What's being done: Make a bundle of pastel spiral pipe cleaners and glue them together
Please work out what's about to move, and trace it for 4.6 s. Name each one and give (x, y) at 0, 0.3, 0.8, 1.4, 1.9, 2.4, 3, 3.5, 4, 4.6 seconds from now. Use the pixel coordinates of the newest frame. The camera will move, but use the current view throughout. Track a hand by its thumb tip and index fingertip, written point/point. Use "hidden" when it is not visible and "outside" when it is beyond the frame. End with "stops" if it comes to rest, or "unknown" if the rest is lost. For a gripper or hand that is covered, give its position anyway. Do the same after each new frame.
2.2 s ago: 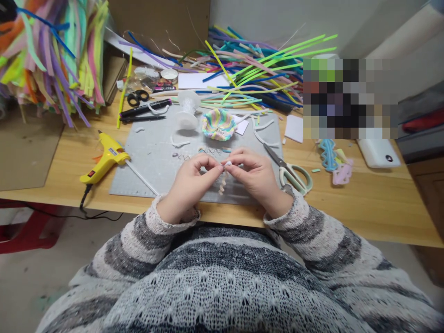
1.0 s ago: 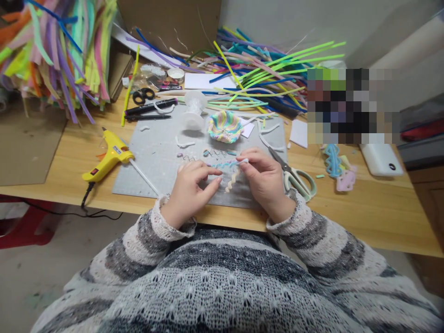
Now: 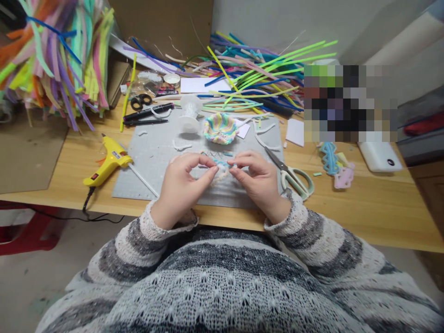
left hand: (217, 168)/(215, 169) (214, 170)/(215, 173) (220, 171)/(219, 175) (204, 161)/(205, 160) (189, 164)/(192, 165) (205, 173)/(207, 172) (222, 174)/(220, 177) (194, 178)/(191, 184) (196, 182)/(192, 186) (227, 183)/(224, 180)

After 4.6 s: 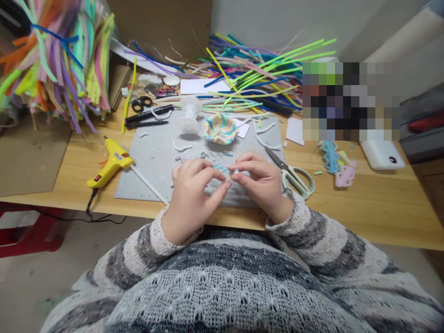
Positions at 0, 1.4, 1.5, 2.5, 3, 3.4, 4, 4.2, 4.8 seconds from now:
yellow hot glue gun: (114, 158) (115, 159) (115, 157) (167, 175) (182, 167) (190, 175) stops
left hand: (227, 183)/(224, 179) (117, 175)/(106, 167) (114, 175)/(103, 169) (167, 186)/(181, 184) (171, 175)/(192, 180) (181, 190)/(191, 170) (183, 190)/(190, 173) (184, 188)/(189, 174) (185, 188)/(189, 178)
right hand: (230, 176)/(228, 169) (231, 170)/(233, 172) (233, 169)/(234, 171) (233, 170)/(236, 173) (233, 171)/(236, 171) (233, 173)/(234, 174) stops

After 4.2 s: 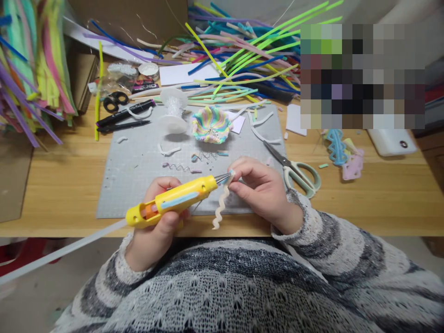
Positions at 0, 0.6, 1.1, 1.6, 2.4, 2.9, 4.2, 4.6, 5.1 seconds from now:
yellow hot glue gun: (175, 200) (174, 200) (174, 201) (174, 202) (173, 205) (101, 199) (79, 182) stops
bundle of pastel spiral pipe cleaners: (224, 192) (224, 192) (225, 192) (225, 192) (224, 192) (221, 188) (221, 179) stops
lavender spiral pipe cleaner: (179, 196) (179, 196) (179, 196) (179, 196) (179, 196) (179, 196) (185, 197) (171, 191) (200, 187)
left hand: (169, 213)/(176, 189) (170, 214)/(176, 194) (169, 215)/(175, 195) (170, 217)/(175, 196) (171, 218)/(174, 197) (102, 207)/(113, 184) (189, 192)/(187, 192) (177, 174)/(171, 179) (208, 174)/(200, 176)
right hand: (228, 185)/(231, 187) (228, 186)/(231, 186) (229, 185)/(233, 186) (230, 185)/(232, 186) (229, 186)/(231, 187) (230, 178)/(233, 180) (233, 169)/(235, 171) stops

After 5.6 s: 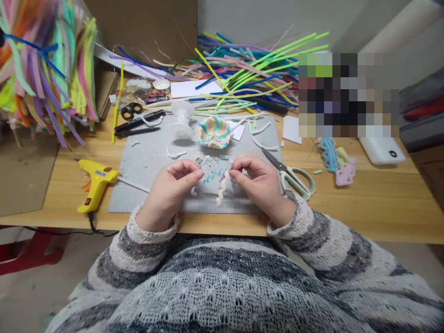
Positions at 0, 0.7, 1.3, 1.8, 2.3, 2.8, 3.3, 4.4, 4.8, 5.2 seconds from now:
bundle of pastel spiral pipe cleaners: (221, 179) (221, 180) (221, 184) (221, 184) (223, 185) (223, 186) (223, 187) (221, 189) stops
lavender spiral pipe cleaner: (196, 185) (203, 186) (196, 187) (204, 189) (212, 187) (214, 187) (215, 188) (215, 194) stops
left hand: (205, 173)/(200, 174) (213, 181)/(206, 179) (208, 177)/(203, 185) (216, 180)/(211, 189) (216, 181)/(217, 184) (219, 181)/(220, 185) (220, 181)/(221, 185) (223, 175)/(221, 192) stops
right hand: (230, 172)/(233, 174) (231, 173)/(233, 176) (229, 175)/(233, 178) (230, 177)/(233, 181) (231, 177)/(234, 179) (230, 178)/(233, 180) (230, 179)/(233, 181) (227, 183)/(231, 184) stops

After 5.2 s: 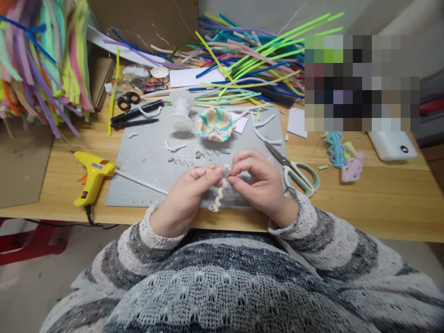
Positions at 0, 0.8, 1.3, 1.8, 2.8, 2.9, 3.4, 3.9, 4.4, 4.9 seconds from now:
bundle of pastel spiral pipe cleaners: (221, 185) (224, 185) (223, 185) (224, 183) (225, 183) (226, 181) (230, 190) stops
left hand: (224, 170)/(223, 187) (227, 168)/(226, 184) (227, 169)/(224, 183) (227, 175)/(222, 176) (217, 177)/(225, 170) (217, 185)/(229, 170) (217, 223)/(233, 175) (219, 220)/(235, 177) (225, 218)/(237, 177) (225, 215)/(238, 178)
right hand: (228, 178)/(231, 179) (227, 174)/(228, 172) (228, 177)/(230, 175) (227, 180)/(229, 178) (231, 177)/(235, 175) (234, 174)/(237, 172) (234, 179)/(235, 174) (234, 180)/(236, 177) stops

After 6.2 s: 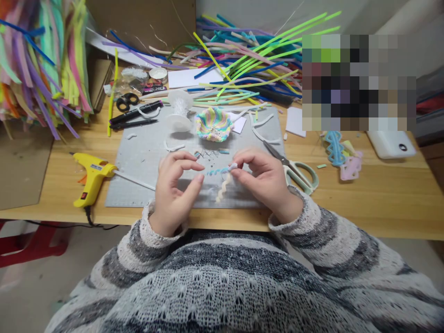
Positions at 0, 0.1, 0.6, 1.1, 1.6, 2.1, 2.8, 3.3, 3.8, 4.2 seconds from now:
bundle of pastel spiral pipe cleaners: (222, 179) (222, 176) (217, 177) (217, 177) (215, 176) (220, 184) (224, 203) (205, 190) (178, 191) (156, 192)
lavender spiral pipe cleaner: hidden hidden hidden hidden hidden hidden (224, 208) (206, 197) (195, 190) (173, 187)
left hand: (201, 175)/(202, 169) (194, 172)/(196, 168) (190, 172)/(193, 169) (190, 172)/(193, 170) (206, 177)/(207, 172) (221, 189)/(223, 174) (223, 192)/(226, 191) (203, 173)/(203, 173) (180, 171)/(183, 178) (148, 167)/(161, 174)
right hand: (231, 171)/(232, 172) (229, 169)/(231, 171) (226, 171)/(225, 171) (225, 172)/(226, 166) (223, 174)/(223, 171) (227, 188)/(225, 181) (229, 193)/(222, 172) (241, 155)/(234, 156) (245, 150)/(239, 152) (233, 154)/(232, 153)

